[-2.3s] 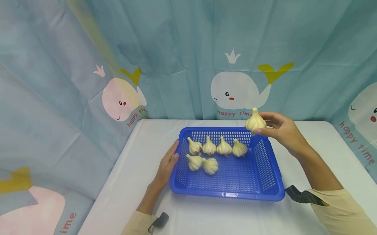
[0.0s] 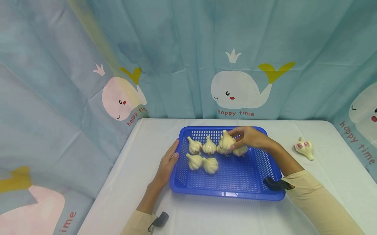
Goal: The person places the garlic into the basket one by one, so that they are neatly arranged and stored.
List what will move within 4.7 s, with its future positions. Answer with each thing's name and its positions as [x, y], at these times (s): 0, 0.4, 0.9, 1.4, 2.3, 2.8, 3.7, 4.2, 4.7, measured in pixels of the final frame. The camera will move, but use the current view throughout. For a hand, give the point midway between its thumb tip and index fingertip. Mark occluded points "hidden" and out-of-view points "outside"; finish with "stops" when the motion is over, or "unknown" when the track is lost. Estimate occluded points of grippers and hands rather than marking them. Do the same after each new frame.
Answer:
white garlic bulb: [227, 142] [225, 148] [226, 154] [225, 158] [227, 162] stops
right hand: [225, 142] [225, 150] [225, 154] [225, 159] [225, 163] [225, 163] [229, 151] [239, 142] [254, 136]

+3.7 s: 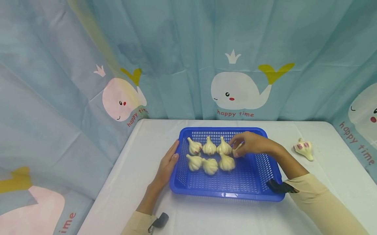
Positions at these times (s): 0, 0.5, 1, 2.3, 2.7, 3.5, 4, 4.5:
right hand: [229, 152] [239, 142] [254, 137] [301, 137] [308, 139] [306, 143] [307, 144] [304, 141]

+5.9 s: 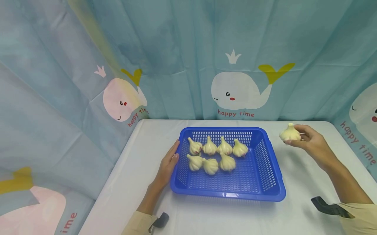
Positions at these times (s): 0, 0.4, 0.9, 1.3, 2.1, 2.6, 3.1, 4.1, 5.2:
white garlic bulb with purple marks: [290, 134] [283, 130] [276, 123] [269, 118] [250, 118] [239, 123] [237, 134] [240, 156] [244, 163]
right hand: [288, 133] [282, 130] [276, 123] [267, 120] [249, 118] [238, 123] [235, 135] [240, 156] [243, 163]

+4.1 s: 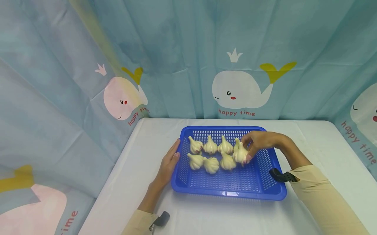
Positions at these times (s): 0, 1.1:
white garlic bulb with purple marks: [241, 155] [245, 162]

